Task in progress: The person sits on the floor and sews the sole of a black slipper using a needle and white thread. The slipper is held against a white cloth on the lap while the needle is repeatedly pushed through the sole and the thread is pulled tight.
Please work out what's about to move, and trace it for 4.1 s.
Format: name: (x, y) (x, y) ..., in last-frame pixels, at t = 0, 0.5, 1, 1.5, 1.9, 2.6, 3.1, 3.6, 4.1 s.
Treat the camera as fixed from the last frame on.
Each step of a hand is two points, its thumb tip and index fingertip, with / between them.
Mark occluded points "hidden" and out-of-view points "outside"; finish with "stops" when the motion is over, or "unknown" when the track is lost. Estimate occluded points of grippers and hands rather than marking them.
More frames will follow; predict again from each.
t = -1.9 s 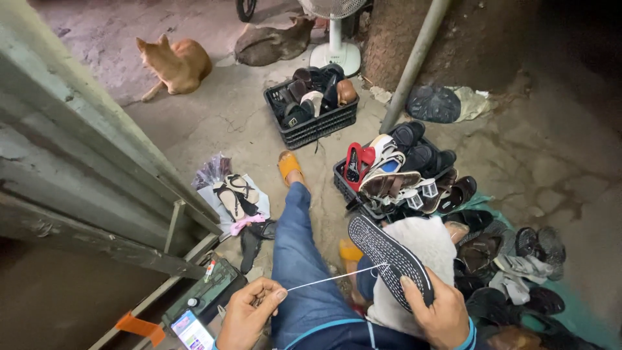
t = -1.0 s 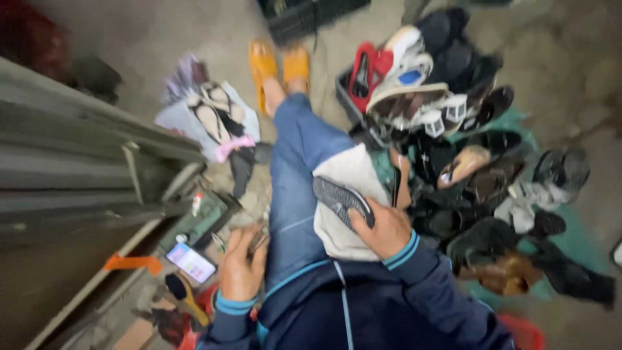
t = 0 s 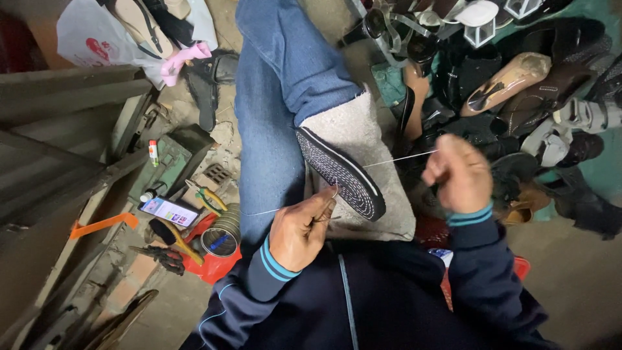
black slipper with white-dotted sole: (341, 174) (346, 169) (348, 158) (343, 162) (338, 162) (340, 166) (333, 177) (319, 185) (297, 187)
sewing needle (awl): (328, 199) (335, 195) (346, 182) (281, 171) (325, 187) (321, 194) (310, 199) (309, 193) (305, 180)
white thread: (398, 158) (271, 209) (273, 209) (296, 188) (297, 185) (299, 186) (301, 189) (302, 180) (312, 180)
left hand: (334, 200)/(342, 188) (335, 201)/(342, 191) (346, 189)/(354, 183) (280, 196)/(281, 177) (320, 207)/(330, 193) (314, 207)/(324, 194) (292, 214)/(312, 198) (290, 203)/(313, 192) (278, 193)/(285, 204)
right hand: (444, 140)/(441, 158) (363, 220)/(368, 164) (358, 181)/(373, 170) (363, 169)/(377, 185) (360, 173)/(366, 183) (361, 175)/(371, 193) (338, 197)/(354, 189) (312, 214)/(328, 194) (322, 184)/(318, 168)

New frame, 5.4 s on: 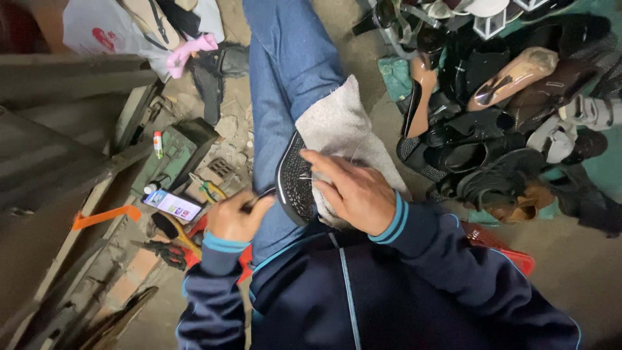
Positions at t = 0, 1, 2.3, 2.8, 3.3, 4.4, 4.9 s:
black slipper with white-dotted sole: (295, 179) (336, 158) (331, 161) (332, 163) (334, 160) (346, 150) (343, 152)
sewing needle (awl): (264, 195) (302, 179) (274, 182) (325, 188) (326, 181) (332, 171) (330, 173)
white thread: (309, 178) (320, 163) (287, 173) (397, 147) (269, 176) (279, 173) (277, 174)
left hand: (271, 198)/(252, 209) (312, 175)/(313, 168) (282, 185)/(273, 162) (327, 190)/(332, 191) (325, 185)/(332, 176) stops
right hand: (316, 177)/(300, 145) (344, 169)/(349, 164) (336, 175)/(344, 164) (449, 129)/(445, 151) (353, 190)/(366, 184) (367, 163)/(373, 170) (360, 164)/(374, 173)

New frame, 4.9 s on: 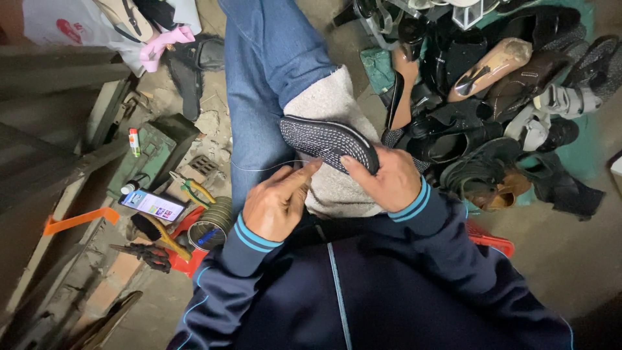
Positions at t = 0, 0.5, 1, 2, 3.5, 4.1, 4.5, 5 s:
black slipper with white-dotted sole: (328, 144) (316, 151) (293, 164) (284, 173) (318, 152) (322, 149) (322, 151) (320, 154)
sewing needle (awl): (316, 165) (309, 163) (280, 173) (262, 189) (300, 210) (300, 162) (282, 210) (267, 190)
white thread: (262, 168) (291, 164) (318, 161) (294, 173) (261, 174) (310, 158) (310, 169) (282, 167)
left hand: (309, 178)/(320, 167) (289, 178)/(311, 163) (272, 178)/(282, 172) (276, 185)/(272, 185) (317, 206)/(312, 208) (293, 162)/(305, 155) (303, 208)/(305, 206) (292, 183)/(273, 150)
right hand: (346, 155)/(361, 165) (319, 167)/(332, 161) (381, 130)/(389, 111) (314, 179)/(295, 147) (331, 165)/(344, 162) (339, 154)/(360, 177) (334, 162)/(351, 173) (323, 174)/(343, 171)

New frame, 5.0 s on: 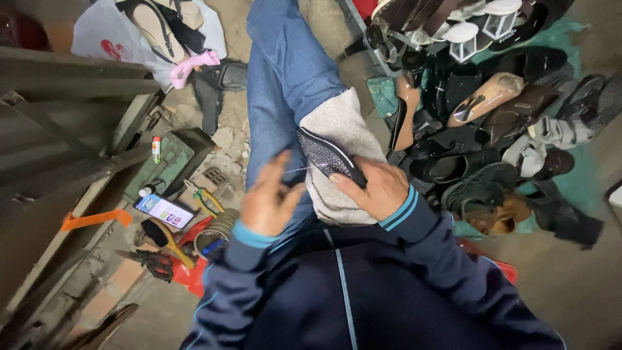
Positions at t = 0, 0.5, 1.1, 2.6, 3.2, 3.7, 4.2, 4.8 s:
sewing needle (awl): (282, 191) (325, 185) (330, 173) (323, 176) hidden hidden hidden hidden
white thread: (296, 170) (387, 162) (270, 181) (262, 179) (256, 182) stops
left hand: (305, 186)/(290, 153) (329, 189)/(334, 181) (332, 181)/(334, 177) (318, 184)/(332, 176) (321, 186)/(335, 165) (316, 184)/(331, 166) stops
right hand: (334, 176)/(352, 176) (445, 128)/(402, 135) (368, 175)/(383, 182) (350, 172)/(365, 176) (350, 186)/(359, 176) (355, 168)/(350, 138) (369, 173)/(356, 146) (376, 161)/(369, 157)

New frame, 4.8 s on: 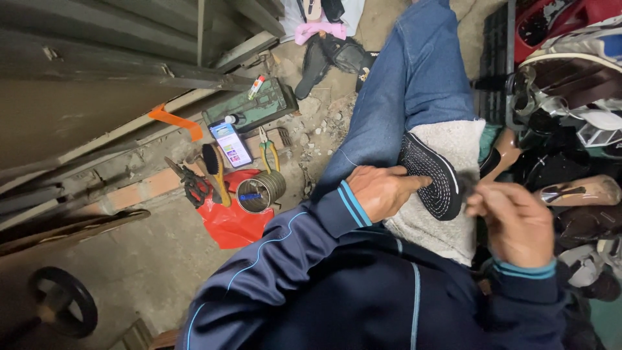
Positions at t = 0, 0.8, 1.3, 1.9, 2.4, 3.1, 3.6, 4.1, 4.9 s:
black slipper with white-dotted sole: (431, 176) (427, 176) (410, 182) (406, 180) (434, 172) (435, 171) (437, 170) (435, 171) (435, 177)
sewing needle (awl): hidden hidden (392, 187) (384, 184) (382, 175) (414, 190) (413, 182) (413, 175) (379, 173)
white thread: (350, 159) (347, 156) (341, 159) (454, 208) (386, 172) (383, 163) (403, 169) (420, 175) (397, 169)
left hand: (409, 190)/(429, 179) (398, 186)/(426, 178) (403, 200)/(381, 185) (394, 202)/(369, 186) (384, 185)/(372, 176) (425, 191)/(409, 202) (438, 182)/(455, 177) (415, 179)/(413, 171) (393, 181)/(395, 152)
right hand: (485, 194)/(480, 187) (456, 199)/(452, 174) (437, 200)/(433, 189) (496, 225)/(483, 249) (455, 196)/(455, 185) (450, 191)/(451, 185) (453, 190)/(452, 189) (451, 188)/(449, 191) (441, 195)/(448, 194)

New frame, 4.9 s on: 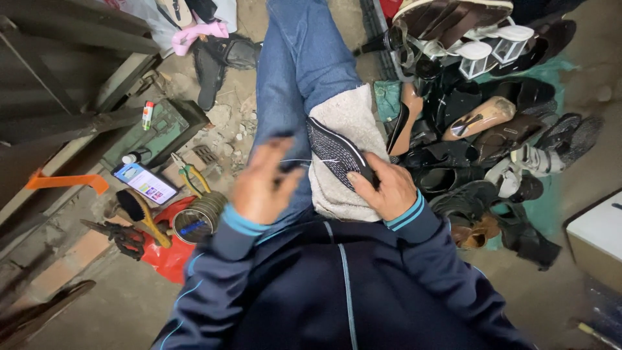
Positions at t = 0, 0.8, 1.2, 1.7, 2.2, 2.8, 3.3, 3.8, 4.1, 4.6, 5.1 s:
black slipper with white-dotted sole: (341, 156) (335, 157) (338, 154) (342, 153) (352, 146) (353, 145) (351, 147) (346, 149) (338, 153) (325, 158) (328, 158)
sewing needle (awl): (288, 170) (324, 186) (319, 188) (335, 180) (343, 164) (349, 166) (345, 164) (343, 160) (329, 159) stops
white thread: (303, 160) (382, 171) (275, 171) (271, 172) (272, 175) (273, 174) (263, 170) (326, 160) (360, 155) (338, 161) (340, 162)
left hand: (304, 173)/(295, 145) (332, 184)/(338, 172) (326, 190)/(329, 168) (336, 188)/(345, 177) (343, 178)/(353, 159) (345, 178)/(356, 169) (335, 175)/(349, 167) (331, 167)/(347, 158) (318, 167)/(327, 162) (315, 167)/(315, 170) (315, 164)/(319, 168)
right hand: (350, 172)/(359, 167) (438, 146)/(418, 163) (349, 195)/(355, 161) (357, 192)/(377, 193) (372, 166)/(382, 179) (373, 164)/(380, 176) (369, 167)/(379, 180) (353, 168)/(368, 169) (415, 144)/(412, 159) (352, 173)/(347, 171) (357, 175)/(347, 173)

